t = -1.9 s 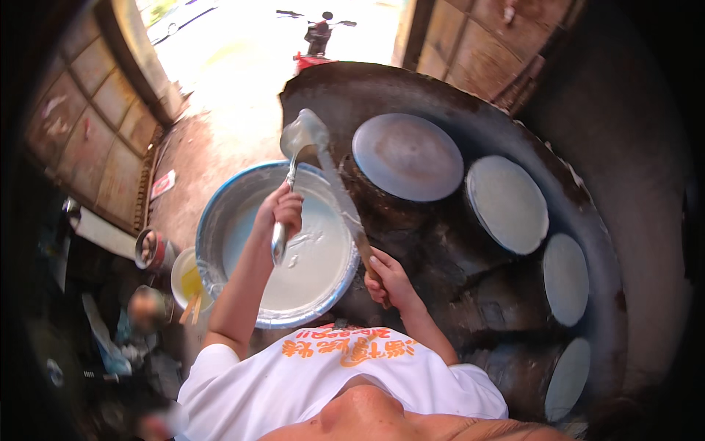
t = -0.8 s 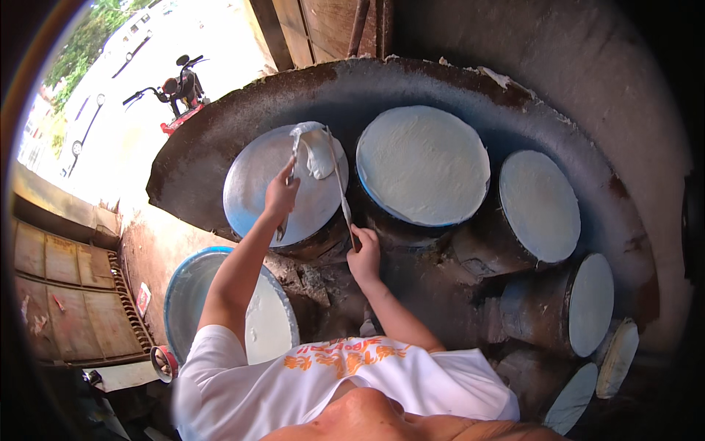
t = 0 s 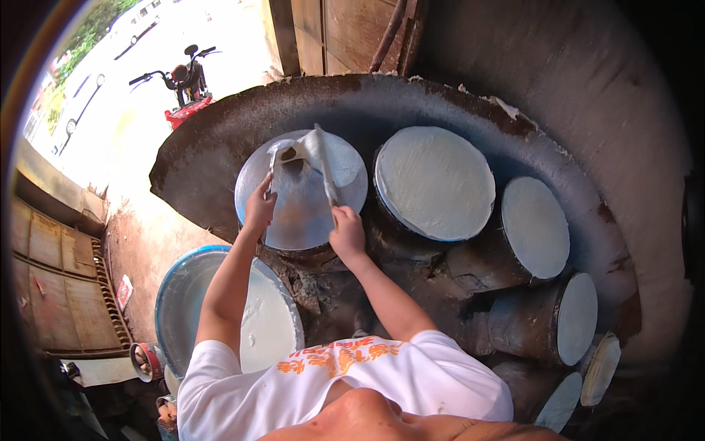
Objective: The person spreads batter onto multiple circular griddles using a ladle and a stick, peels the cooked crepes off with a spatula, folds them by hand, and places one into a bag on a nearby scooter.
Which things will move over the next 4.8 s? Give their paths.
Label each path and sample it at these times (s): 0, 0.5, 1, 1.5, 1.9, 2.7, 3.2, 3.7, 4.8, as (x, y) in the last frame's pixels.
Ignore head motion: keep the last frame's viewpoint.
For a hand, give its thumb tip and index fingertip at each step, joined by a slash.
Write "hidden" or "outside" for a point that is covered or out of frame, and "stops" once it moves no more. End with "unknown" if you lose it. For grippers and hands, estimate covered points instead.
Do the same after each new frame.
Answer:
metal ladle: (272, 179) (239, 201) (242, 215) (227, 226) (215, 238) (234, 248) (267, 243) (178, 310) (232, 253)
long wooden spatula: (327, 176) (298, 160) (294, 164) (277, 180) (288, 208) (306, 206) (309, 208) (253, 238) (304, 246)
left hand: (276, 194)/(272, 173) (252, 216)/(241, 203) (242, 227)/(248, 240) (227, 240)/(235, 250) (214, 249)/(222, 267) (243, 263)/(233, 251) (283, 259)/(267, 246) (179, 314)/(184, 335) (234, 266)/(231, 246)
right hand: (341, 224)/(335, 209) (320, 199)/(312, 188) (335, 184)/(323, 177) (328, 185)/(316, 183) (350, 225)/(335, 221) (372, 190)/(354, 189) (358, 203)/(348, 202) (254, 266)/(256, 263) (350, 264)/(343, 251)

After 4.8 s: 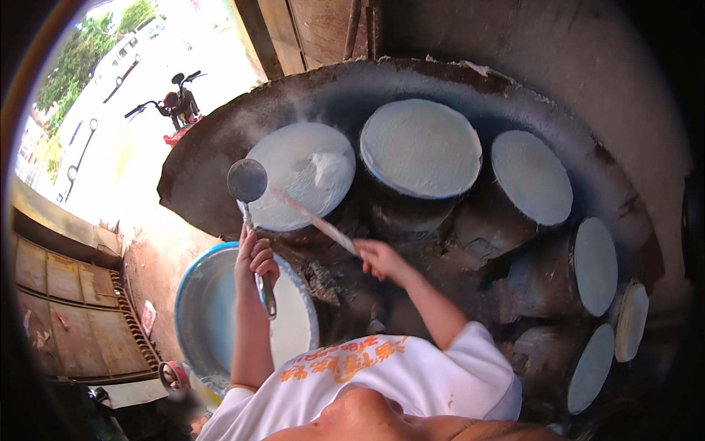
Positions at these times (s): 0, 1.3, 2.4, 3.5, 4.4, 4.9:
metal ladle: (249, 220) (306, 190) hidden hidden hidden hidden
long wooden spatula: (319, 224) (333, 201) (344, 302) hidden hidden hidden
folded golden crepe: hidden hidden outside outside (557, 418) (542, 414)
left hand: (251, 232)/(248, 215) (310, 187)/(310, 198) (346, 281)/(344, 277) outside (554, 415)/(554, 412) (545, 409)/(550, 404)
right hand: (363, 231)/(355, 221) (355, 227)/(352, 217) (490, 420)/(500, 416) outside outside/(542, 435) (525, 432)/(540, 425)

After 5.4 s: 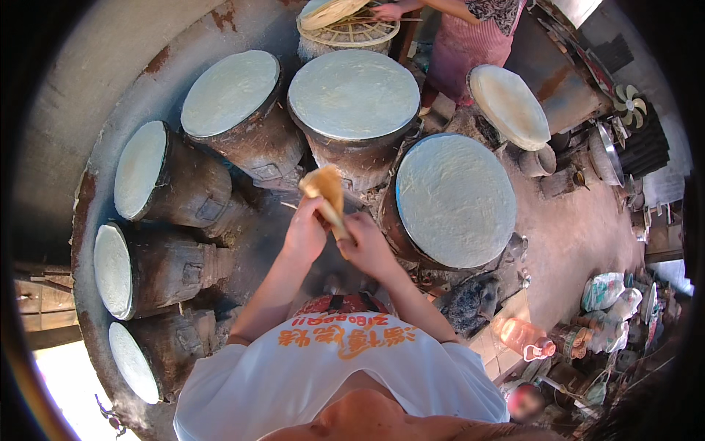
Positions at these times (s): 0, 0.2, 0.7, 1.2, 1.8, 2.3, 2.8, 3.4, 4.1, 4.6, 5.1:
folded golden crepe: (327, 201) (331, 220) (355, 369) (422, 418) (487, 369) (464, 343) (499, 348) (493, 354) hidden hidden hidden
left hand: (319, 199)/(324, 187) (332, 214)/(338, 193) (367, 365)/(393, 367) (453, 405)/(466, 408) (501, 384)/(506, 387) (481, 331)/(484, 323) (476, 322)/(477, 317) (496, 345)/(508, 314) (123, 374)/(127, 369) (135, 299)/(127, 291) (128, 296)/(125, 294)
right hand: (341, 243)/(340, 217) (342, 259)/(335, 238) (376, 324)/(368, 311) (450, 392)/(443, 378) (479, 378)/(488, 372) (456, 358)/(461, 347) (497, 355)/(498, 354) (503, 359)/(498, 357) (205, 276)/(201, 275) (141, 240)/(140, 241) (135, 219)/(135, 219)

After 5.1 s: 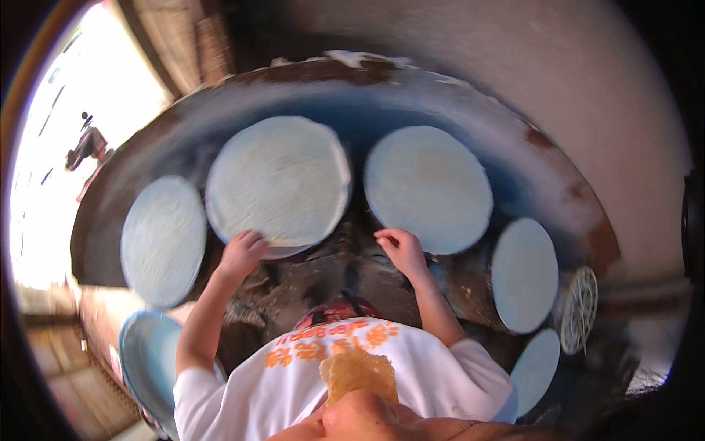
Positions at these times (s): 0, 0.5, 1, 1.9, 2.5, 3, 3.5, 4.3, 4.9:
long wooden spatula: hidden hidden hidden hidden hidden hidden (242, 406) (205, 332) (439, 203)
round pale crepe with browned spot: (428, 190) (428, 190) (428, 190) (454, 195) (435, 195) stops
left hand: (263, 253)/(264, 247) (337, 184)/(348, 167) (378, 153)/(375, 134) (428, 169)/(420, 169) (390, 186)/(390, 149) (376, 238)/(376, 209) (285, 344)/(277, 328) (234, 366)/(225, 362) (215, 355)/(217, 359)
right hand: (382, 239)/(381, 235) (478, 187)/(485, 175) (492, 208)/(496, 199) (494, 187)/(506, 171) (491, 226)/(496, 217) (438, 282)/(437, 276) (377, 317)/(369, 312) (286, 379)/(277, 353) (439, 240)/(444, 229)

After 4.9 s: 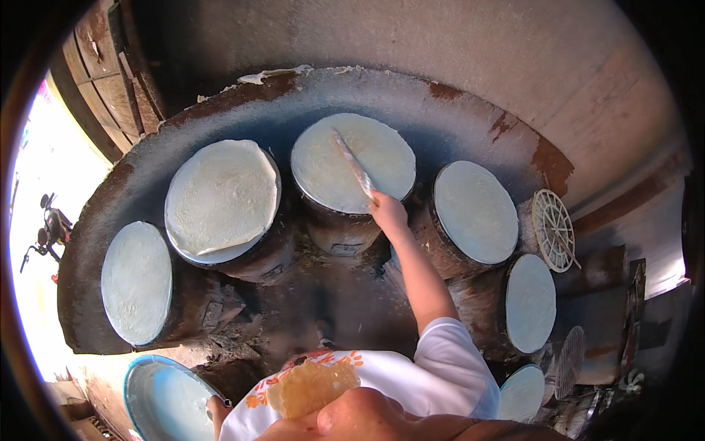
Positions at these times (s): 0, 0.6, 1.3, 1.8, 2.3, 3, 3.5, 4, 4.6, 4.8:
long wooden spatula: (356, 168) (339, 160) (363, 174) (331, 147) (264, 135) (145, 155) (151, 140) (154, 112) (260, 103) (272, 78)
round pale crepe with curled edges: (222, 198) (222, 198) (222, 198) (222, 198) (222, 198) (209, 209) (204, 193) (201, 204) (206, 171) (230, 162)
left hand: (215, 397)/(219, 400) (212, 396)/(215, 396) (186, 332)/(182, 321) (237, 247)/(231, 225) (234, 239)/(231, 224) (162, 190)/(147, 174) (162, 186)/(153, 172) (227, 261)/(210, 238) (167, 199)/(161, 194) (192, 178)/(189, 169)
right hand: (373, 204)/(375, 193) (354, 198)/(355, 187) (380, 218)/(384, 207) (364, 188)/(367, 176) (299, 190)/(310, 184) (230, 163)/(231, 155) (231, 150)/(232, 144) (191, 122)/(189, 117) (277, 154)/(292, 162) (284, 133)/(283, 142)

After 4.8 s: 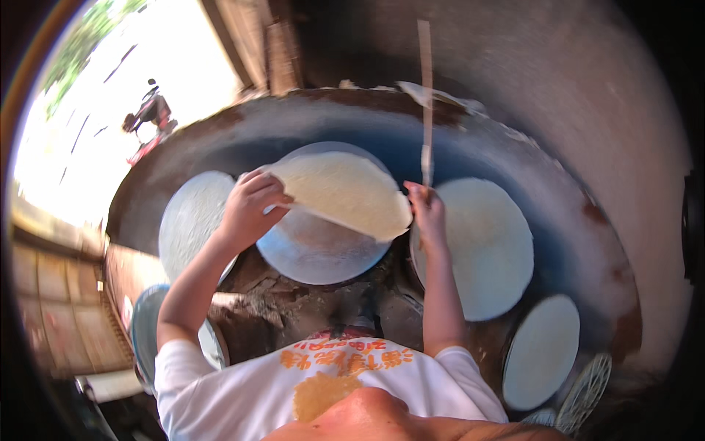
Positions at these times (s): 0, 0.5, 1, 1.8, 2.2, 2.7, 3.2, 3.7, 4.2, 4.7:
long wooden spatula: (426, 116) (544, 343) outside outside outside outside outside outside outside outside
round pale crepe with curled edges: (339, 193) (454, 343) outside outside stops
left hand: (285, 210)/(284, 203) (466, 354)/(479, 351) outside outside outside outside outside outside outside outside
right hand: (414, 186)/(409, 190) (454, 391)/(467, 388) outside outside outside outside outside outside outside outside

